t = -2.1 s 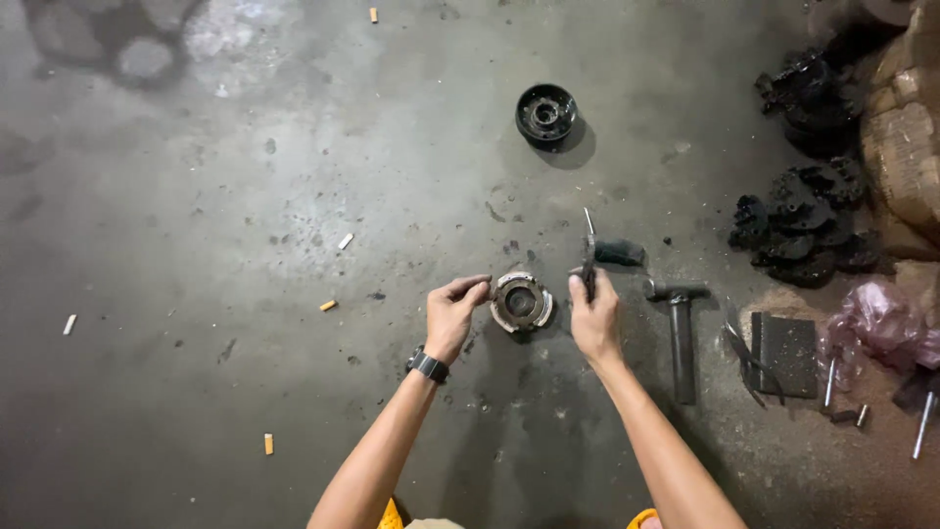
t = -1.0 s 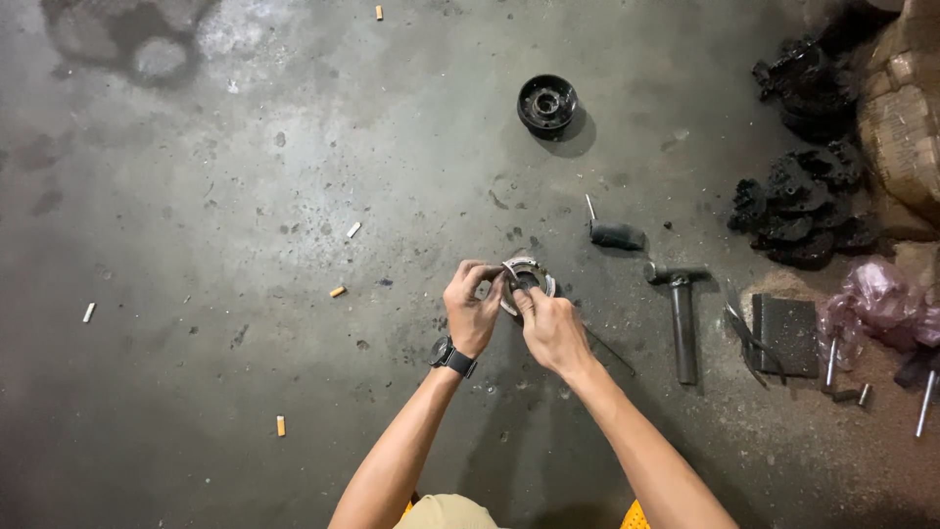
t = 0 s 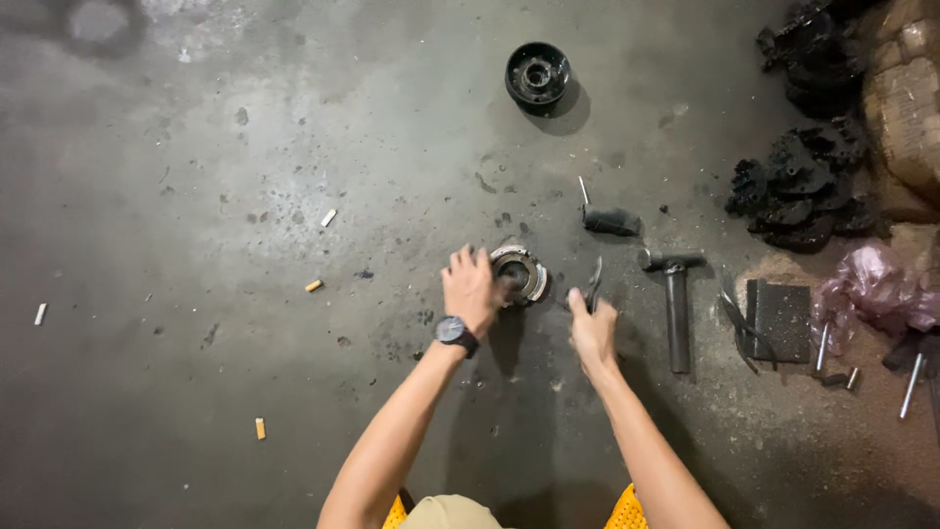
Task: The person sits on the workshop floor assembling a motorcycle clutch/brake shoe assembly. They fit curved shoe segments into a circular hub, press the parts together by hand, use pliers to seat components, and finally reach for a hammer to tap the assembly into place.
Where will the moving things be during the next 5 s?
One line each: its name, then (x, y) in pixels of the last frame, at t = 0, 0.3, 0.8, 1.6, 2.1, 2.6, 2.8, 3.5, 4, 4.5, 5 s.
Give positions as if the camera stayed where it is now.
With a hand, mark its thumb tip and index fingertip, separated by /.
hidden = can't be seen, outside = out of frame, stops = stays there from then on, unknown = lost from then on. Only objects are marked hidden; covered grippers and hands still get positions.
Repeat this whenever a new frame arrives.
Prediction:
pliers: (593, 285) (557, 312) (539, 318) (536, 299) (533, 300) (529, 300) (528, 303) (529, 304) (528, 307) (551, 320) (547, 320)
left hand: (508, 284)/(480, 252) (523, 304)/(525, 245) (514, 305)/(522, 231) (493, 269)/(487, 229) (461, 291)/(457, 283) (473, 294)/(469, 284) (497, 283)/(492, 277) (511, 285)/(504, 279) (510, 305)/(505, 281) (502, 311)/(511, 294) (501, 315)/(516, 298)
right hand: (574, 294)/(567, 307) (552, 323)/(552, 338) (536, 328)/(546, 345) (528, 307)/(541, 323) (524, 308)/(540, 327) (522, 310)/(534, 324) (523, 312)/(533, 324) (524, 313)/(534, 324) (525, 317)/(534, 329) (547, 310)/(545, 325) (543, 311)/(549, 319)

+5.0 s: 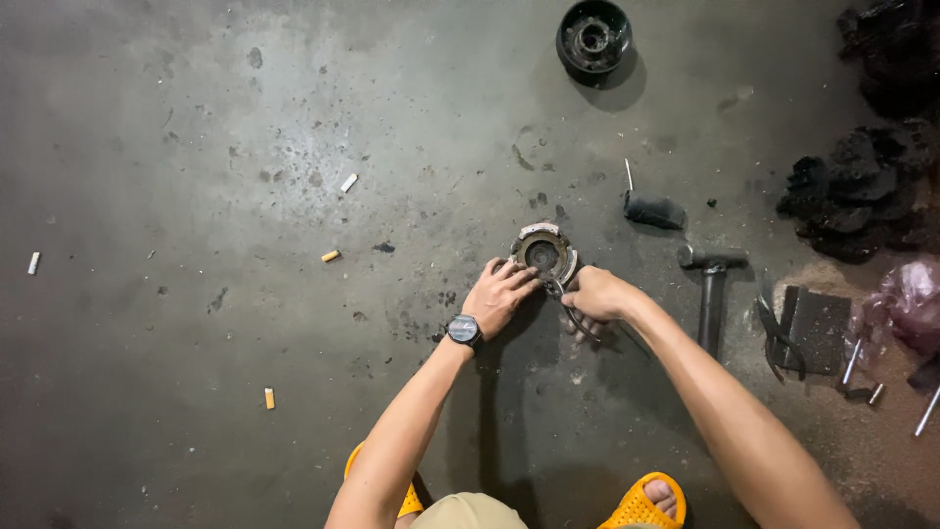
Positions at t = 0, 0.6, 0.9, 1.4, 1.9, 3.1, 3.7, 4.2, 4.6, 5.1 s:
pliers: (568, 307) (570, 302) (571, 299) (570, 300) (570, 301) (562, 300) (571, 241) (597, 255) (608, 247) (624, 236)
left hand: (520, 297)/(538, 280) (522, 298)/(537, 281) (521, 299)/(538, 282) (520, 300)/(538, 283) (521, 300)/(538, 282) (520, 303)/(537, 285) (514, 291)/(529, 275) (509, 202)/(508, 190) (533, 133)/(523, 125) (563, 152)/(555, 149)
right hand: (566, 298)/(571, 305) (563, 288)/(570, 303) (564, 286)/(580, 292) (564, 286)/(569, 304) (564, 288)/(572, 300) (566, 294)/(574, 296) (570, 257)/(571, 264) (606, 262)/(609, 265) (601, 256)/(598, 261) (592, 250)/(589, 253)

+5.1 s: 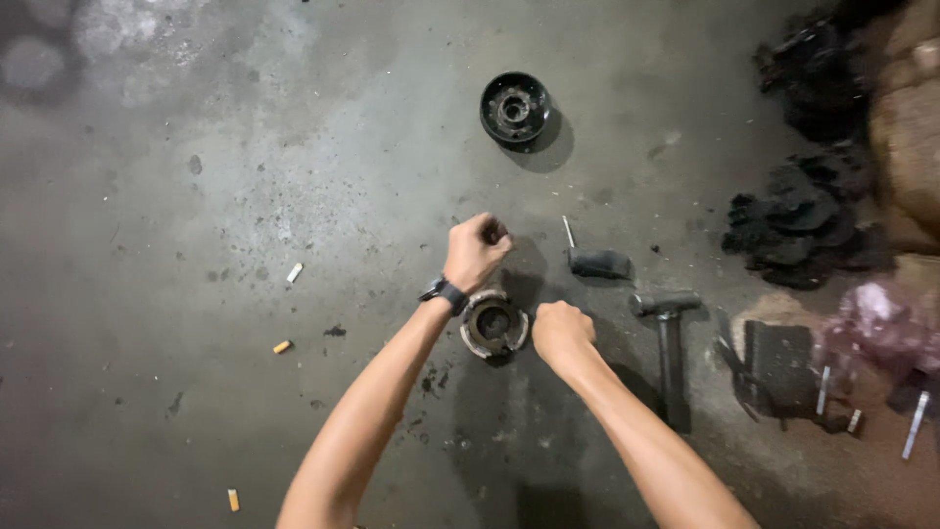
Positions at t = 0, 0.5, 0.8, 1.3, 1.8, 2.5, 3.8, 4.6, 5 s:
round clutch shoe assembly: (493, 325) (493, 325) (493, 325) (493, 325) (493, 325) (493, 325) (515, 320) (506, 316) (506, 316)
pliers: (572, 314) (582, 304) (598, 326) (512, 347) (507, 342) (570, 358) (530, 357) stops
left hand: (503, 235)/(495, 233) (468, 319)/(471, 309) (484, 332)/(484, 323) (492, 342)/(488, 336) (491, 346)/(487, 338) (448, 335)/(443, 326) (509, 357)/(508, 286) (445, 337)/(442, 326) (476, 341)/(474, 331)
right hand: (550, 324)/(550, 324) (571, 324)/(566, 326) (571, 343)/(557, 341) (511, 359)/(521, 369) (512, 352)/(518, 368) (569, 371)/(575, 385) (523, 369)/(541, 378) (522, 363)/(537, 377) (522, 364)/(533, 375)

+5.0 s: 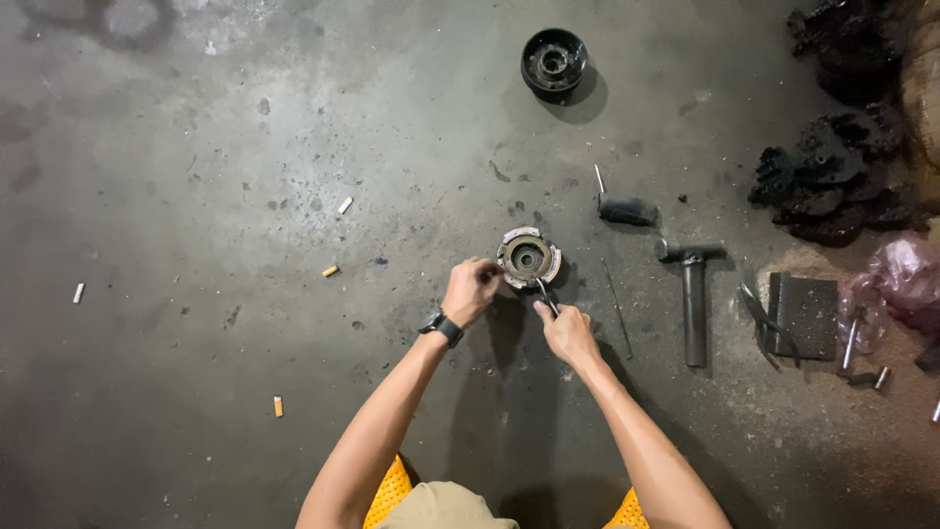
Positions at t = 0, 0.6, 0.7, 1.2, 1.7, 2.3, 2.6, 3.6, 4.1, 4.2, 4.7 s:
left hand: (498, 277)/(496, 269) (525, 277)/(523, 270) (525, 277)/(523, 270) (525, 292)/(522, 271) (523, 291)/(524, 272) (525, 293)/(524, 275) (525, 295)/(525, 277) (508, 312)/(526, 290) stops
right hand: (539, 304)/(549, 319) (540, 304)/(548, 316) (540, 305)/(547, 317) (541, 308)/(550, 319) (539, 308)/(549, 322) (536, 307)/(551, 322) (535, 307)/(549, 323) (555, 297)/(568, 297) (556, 297)/(560, 299) (554, 298)/(560, 301) (551, 298)/(567, 303)

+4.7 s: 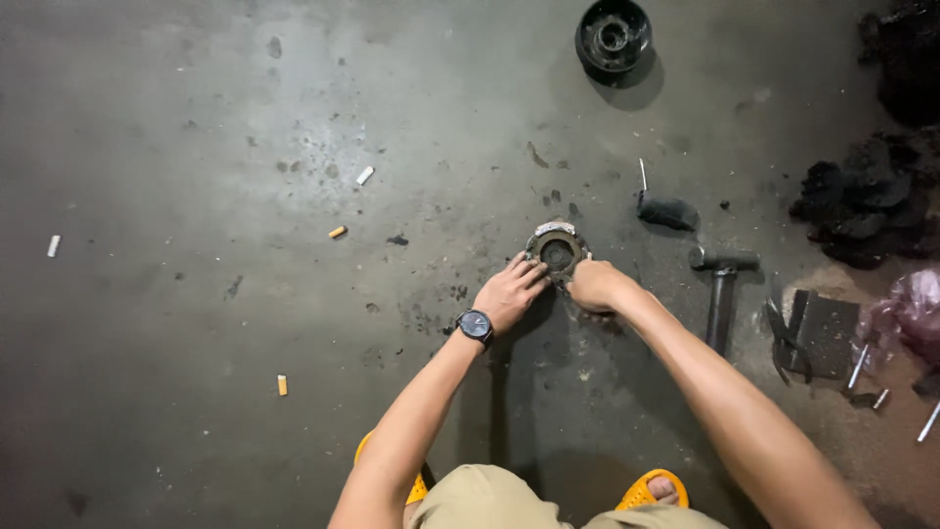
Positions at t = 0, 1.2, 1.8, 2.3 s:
round clutch shoe assembly: (557, 253) (561, 249) (520, 257) (516, 258)
thin metal rod: (631, 298) (631, 298) (777, 290) (785, 308)
black-handled tool with metal pin: (667, 213) (667, 213) (667, 213) (695, 224)
left hand: (531, 296)/(548, 277) (567, 285)/(543, 221) (535, 284)/(505, 224) (529, 287)/(502, 228)
right hand: (572, 287)/(588, 292) (706, 301)/(723, 297) (759, 295)/(778, 287) (690, 240)/(704, 219)

